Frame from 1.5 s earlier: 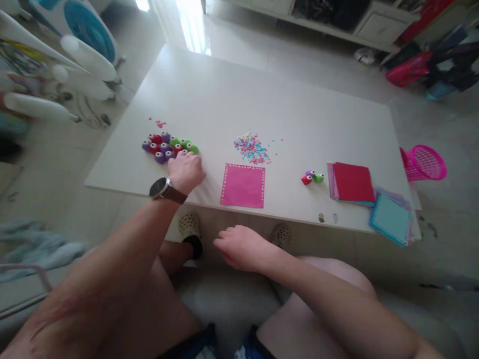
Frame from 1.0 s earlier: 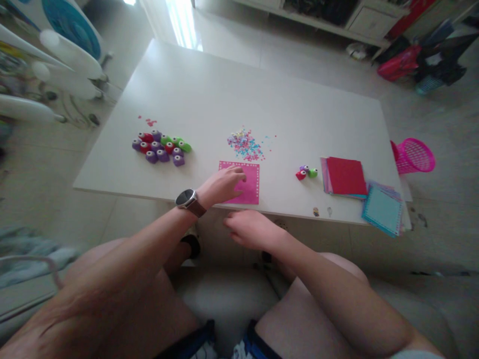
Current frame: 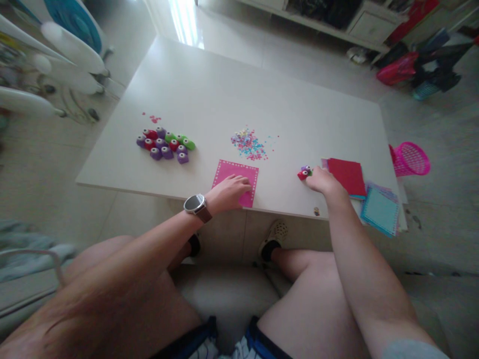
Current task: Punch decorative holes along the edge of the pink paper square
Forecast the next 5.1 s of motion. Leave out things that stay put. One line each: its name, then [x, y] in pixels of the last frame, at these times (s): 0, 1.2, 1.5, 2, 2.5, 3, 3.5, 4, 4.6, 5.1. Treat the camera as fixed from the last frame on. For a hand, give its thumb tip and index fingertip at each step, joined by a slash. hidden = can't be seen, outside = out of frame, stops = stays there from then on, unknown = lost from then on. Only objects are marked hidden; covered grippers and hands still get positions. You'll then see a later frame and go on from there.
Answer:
green craft punch: [311, 173] [269, 189] [264, 189] [262, 189] [262, 190] [262, 190] [263, 190] [261, 194] stops
left hand: [242, 204]/[250, 196] [248, 193]/[249, 197] [248, 194]/[250, 196] [249, 193]/[250, 197] [248, 194]/[250, 197] [248, 194]/[250, 198] [248, 194]/[249, 198] [249, 197]/[251, 199] stops
right hand: [305, 177]/[311, 175] [271, 194]/[269, 190] [265, 192]/[263, 191] [264, 192]/[260, 193] [265, 192]/[261, 194] [264, 192]/[260, 194] [265, 192]/[261, 195] [263, 197]/[258, 195] [261, 197]/[261, 196] [260, 199]/[261, 199]

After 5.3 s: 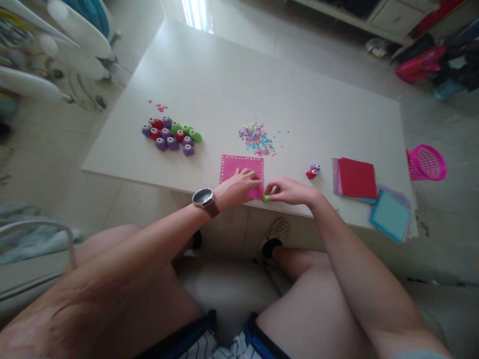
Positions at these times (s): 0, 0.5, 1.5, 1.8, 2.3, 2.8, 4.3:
green craft punch: [266, 197] [262, 194] [261, 193] [262, 193] [272, 188] [280, 184] hidden
left hand: [253, 198]/[259, 190] [253, 197]/[260, 190] [261, 191]/[259, 186] [262, 193]/[257, 185] [251, 200]/[258, 185] stops
right hand: [266, 200]/[265, 200] [263, 194]/[262, 195] [257, 194]/[262, 191] [262, 194]/[264, 191] [277, 190]/[269, 188] [283, 190]/[272, 188] [274, 190]/[267, 179]

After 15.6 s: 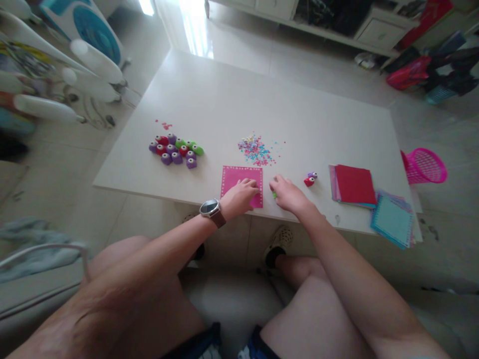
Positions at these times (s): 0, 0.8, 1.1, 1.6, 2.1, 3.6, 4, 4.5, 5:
green craft punch: [276, 195] [267, 183] [256, 180] [217, 165] hidden [204, 158] stops
red craft punch: [308, 182] [308, 182] [308, 182] [308, 182] [308, 182] hidden [292, 183] [280, 192] [272, 197]
left hand: [252, 208]/[259, 197] [267, 189]/[263, 182] [263, 185]/[258, 180] [216, 167]/[220, 165] [222, 169]/[225, 163] [252, 202]/[258, 191] [251, 210]/[261, 192] [251, 207]/[261, 194] [253, 202]/[256, 201]
right hand: [280, 194]/[269, 191] [267, 188]/[260, 181] [263, 189]/[256, 183] [263, 193]/[258, 192] [255, 206]/[249, 208] [292, 183]/[298, 177] [294, 185]/[292, 179] [282, 192]/[278, 192] [273, 198]/[272, 200]

